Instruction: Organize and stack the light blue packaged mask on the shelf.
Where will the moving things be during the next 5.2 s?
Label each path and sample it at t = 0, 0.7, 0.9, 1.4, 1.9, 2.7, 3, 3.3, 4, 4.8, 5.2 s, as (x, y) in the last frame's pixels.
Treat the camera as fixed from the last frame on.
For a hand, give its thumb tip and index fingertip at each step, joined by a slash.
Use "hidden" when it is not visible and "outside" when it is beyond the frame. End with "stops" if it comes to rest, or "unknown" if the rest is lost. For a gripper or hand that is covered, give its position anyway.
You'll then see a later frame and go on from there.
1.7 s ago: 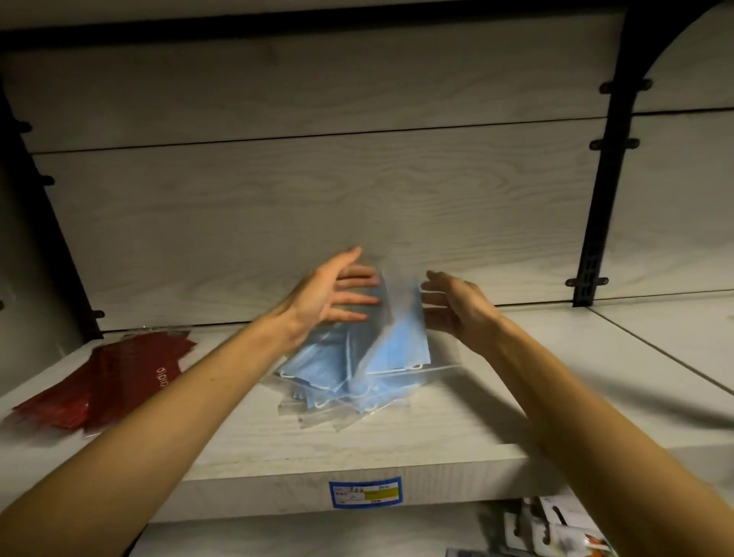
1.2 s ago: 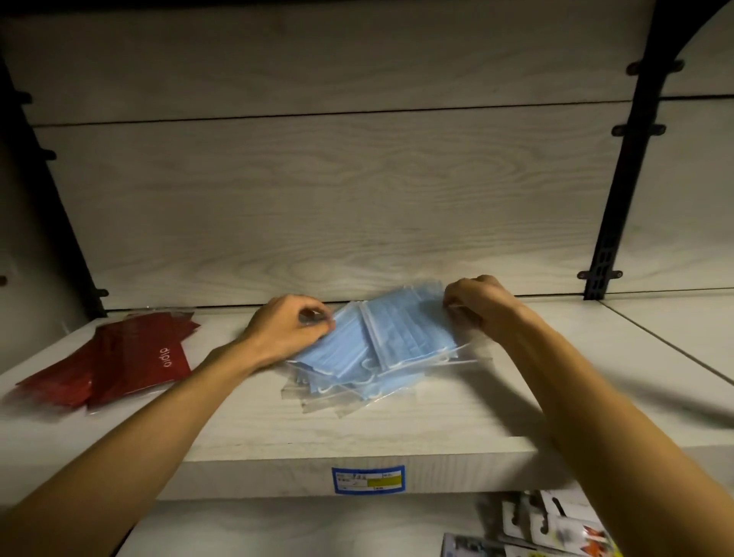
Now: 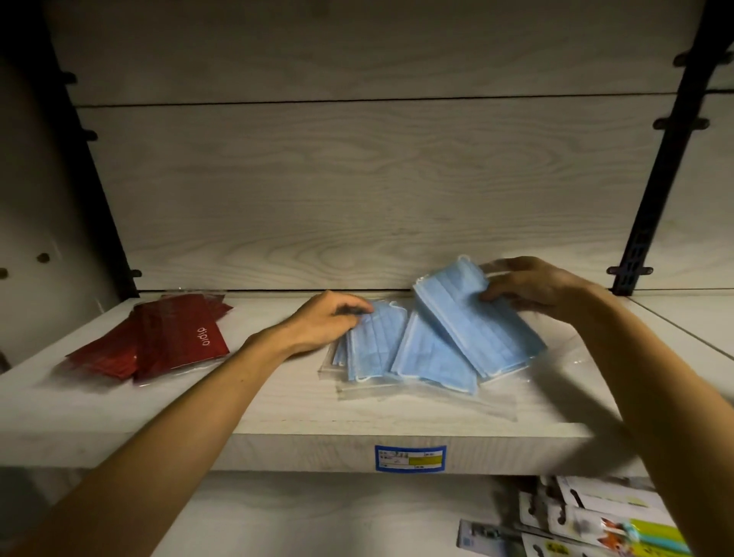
stack of light blue packaged masks: (430, 341) (437, 346) (436, 345) (420, 347) (428, 331) (464, 316) (505, 309) (471, 292) (443, 339) (458, 344) (456, 315)
left hand: (358, 321)/(371, 309) (390, 321)/(357, 307) (374, 300)/(345, 305) (354, 326)/(357, 315) (366, 307)/(364, 297) (374, 291)/(372, 302) (370, 298)/(362, 313) (357, 303)/(338, 335) (364, 308)/(362, 313) (433, 295)/(435, 315) (452, 321)/(428, 300)
right hand: (481, 299)/(472, 281) (485, 319)/(496, 323) (475, 327)/(498, 315) (435, 321)/(441, 326) (467, 312)/(482, 321) (534, 286)/(530, 285) (569, 290)/(578, 297) (531, 268)/(532, 276) (489, 325)/(490, 322) (522, 329)/(521, 333) (495, 298)/(519, 286)

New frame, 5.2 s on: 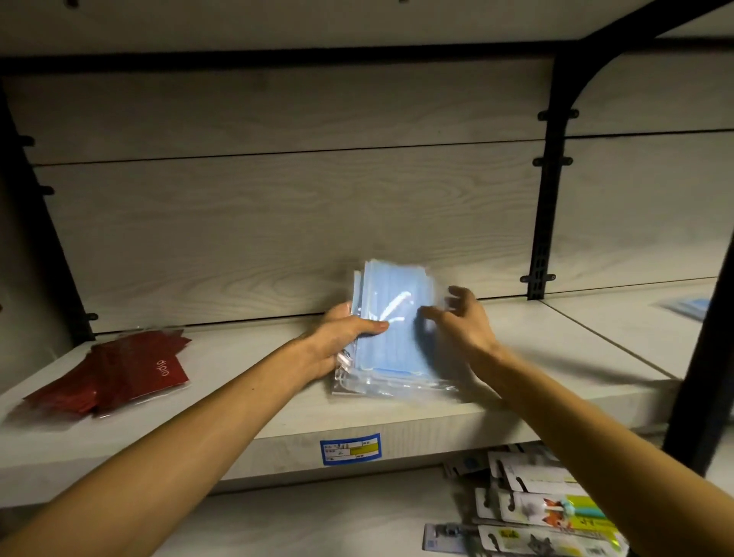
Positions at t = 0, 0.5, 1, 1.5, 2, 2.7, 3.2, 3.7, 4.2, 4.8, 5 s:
stack of light blue packaged masks: (393, 327) (402, 274) (397, 289) (390, 265) (391, 323) (394, 327) (394, 327) (429, 276) (495, 329) (503, 343) (497, 333)
left hand: (387, 331)/(370, 316) (402, 274)/(397, 251) (401, 275)/(392, 265) (371, 256)/(372, 251) (364, 329)/(353, 314) (370, 341)/(356, 321) (368, 340)/(363, 320) (404, 267)/(374, 235) (501, 336)/(502, 333) (508, 356)/(502, 350) (496, 329)/(470, 318)
right hand: (422, 309)/(444, 298) (432, 244)/(432, 222) (430, 279)/(434, 236) (418, 293)/(416, 299) (429, 322)/(434, 312) (441, 314)/(444, 280) (420, 317)/(412, 284) (464, 285)/(472, 278) (534, 328)/(531, 331) (558, 344)/(583, 347) (544, 310)/(544, 305)

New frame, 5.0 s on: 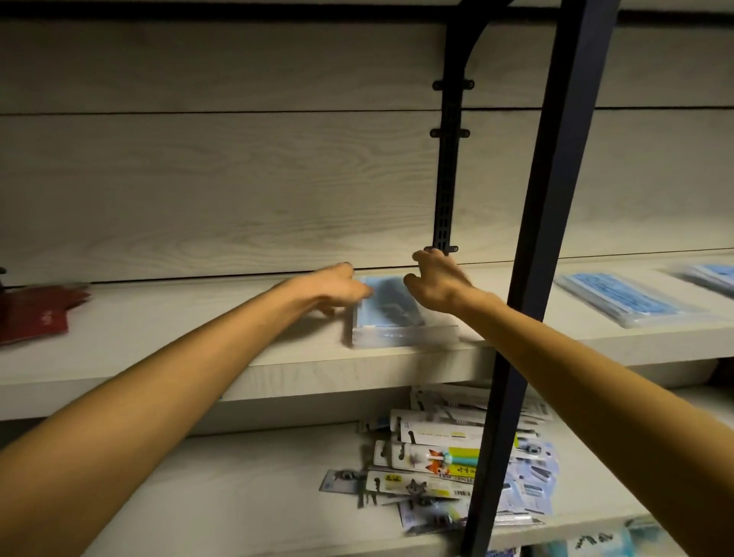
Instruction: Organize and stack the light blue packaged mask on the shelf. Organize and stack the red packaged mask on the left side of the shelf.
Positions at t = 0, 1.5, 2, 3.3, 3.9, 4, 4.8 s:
stack of red packaged masks: (37, 312) (37, 312) (92, 318) (170, 294) (178, 291) stops
left hand: (367, 292)/(353, 282) (83, 286)/(65, 279) (25, 298)/(17, 316) (83, 268)/(100, 276) (81, 277)/(97, 278) (83, 276)/(93, 278) (69, 269)/(71, 272)
right hand: (410, 276)/(418, 272) (152, 308)/(175, 294) (22, 310)/(64, 321) (150, 274)/(148, 270) (175, 261)/(182, 263) (174, 260)/(181, 260) (187, 257)/(195, 265)

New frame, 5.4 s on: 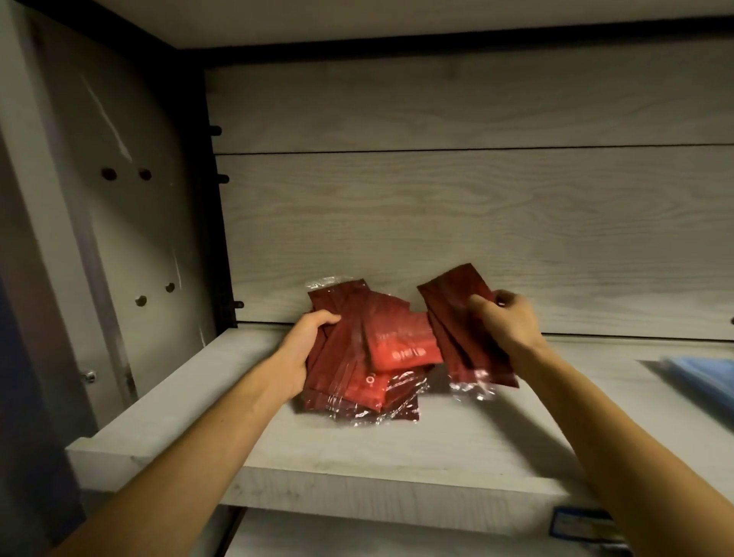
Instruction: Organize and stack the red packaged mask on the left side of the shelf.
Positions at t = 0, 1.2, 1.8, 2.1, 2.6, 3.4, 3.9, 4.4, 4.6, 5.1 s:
stack of red packaged masks: (396, 347) (396, 350) (398, 343) (403, 351) (403, 354) (402, 339) (405, 359) (407, 357) (410, 357) (420, 360)
left hand: (343, 321)/(353, 334) (348, 319)/(358, 317) (340, 317)/(342, 321) (350, 318)/(350, 326) (369, 330)/(355, 327) (352, 325)/(354, 323) (353, 315)/(370, 334) (350, 316)/(363, 332) (338, 320)/(350, 331) (346, 341)/(336, 327)
right hand: (467, 302)/(469, 310) (417, 330)/(419, 339) (453, 313)/(457, 322) (448, 311)/(446, 320) (436, 323)/(438, 328) (460, 293)/(449, 297) (422, 328)/(418, 333) (434, 325)/(435, 329) (443, 325)/(443, 326) (460, 322)/(463, 333)

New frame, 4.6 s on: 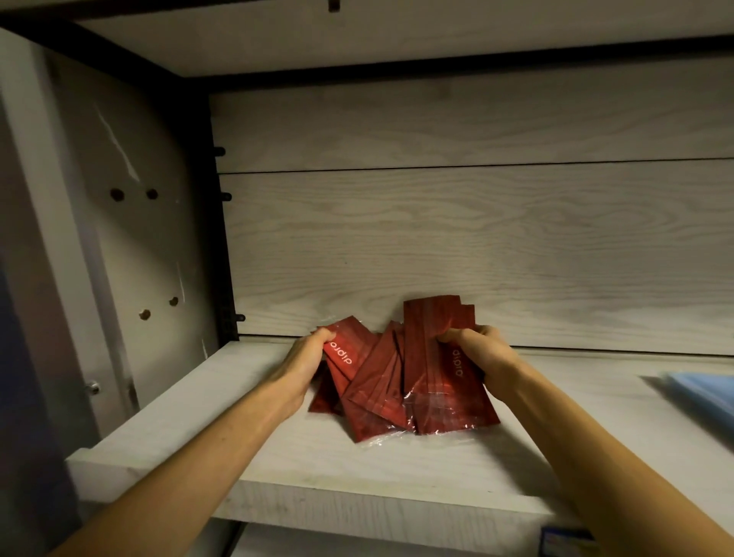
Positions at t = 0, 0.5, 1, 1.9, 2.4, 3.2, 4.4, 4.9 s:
stack of red packaged masks: (404, 371) (413, 374) (414, 365) (425, 374) (442, 359) (450, 377) (437, 377) (447, 346)
left hand: (335, 333)/(346, 344) (341, 354)/(333, 340) (347, 336)/(340, 331) (379, 312)/(389, 356) (405, 326)/(415, 341) (382, 391)/(350, 336) (387, 361)/(393, 337) (364, 341)/(367, 328)
right hand: (439, 339)/(438, 340) (455, 336)/(460, 347) (452, 339)/(448, 339) (456, 326)/(452, 329) (467, 325)/(463, 326) (479, 337)/(481, 347) (457, 343)/(453, 349) (479, 319)/(480, 316)

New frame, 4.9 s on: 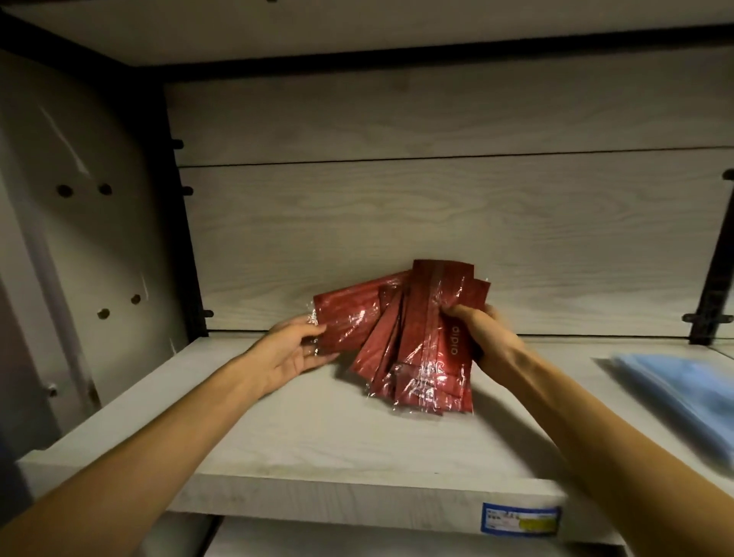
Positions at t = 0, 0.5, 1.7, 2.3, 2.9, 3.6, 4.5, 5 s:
stack of red packaged masks: (411, 336) (414, 340) (395, 310) (398, 336) (401, 343) (397, 344) (475, 308) (498, 375)
left hand: (329, 334)/(333, 321) (358, 286)/(360, 292) (373, 285)/(373, 282) (373, 352)/(352, 319) (379, 353)/(347, 316) (370, 354)/(357, 326) (455, 303)/(418, 304) (476, 368)/(470, 365)
right hand: (441, 308)/(443, 306) (425, 305)/(422, 308) (429, 349)/(431, 324) (439, 337)/(451, 310) (450, 344)/(448, 321) (439, 347)/(444, 337) (490, 315)/(488, 326) (531, 369)/(534, 388)

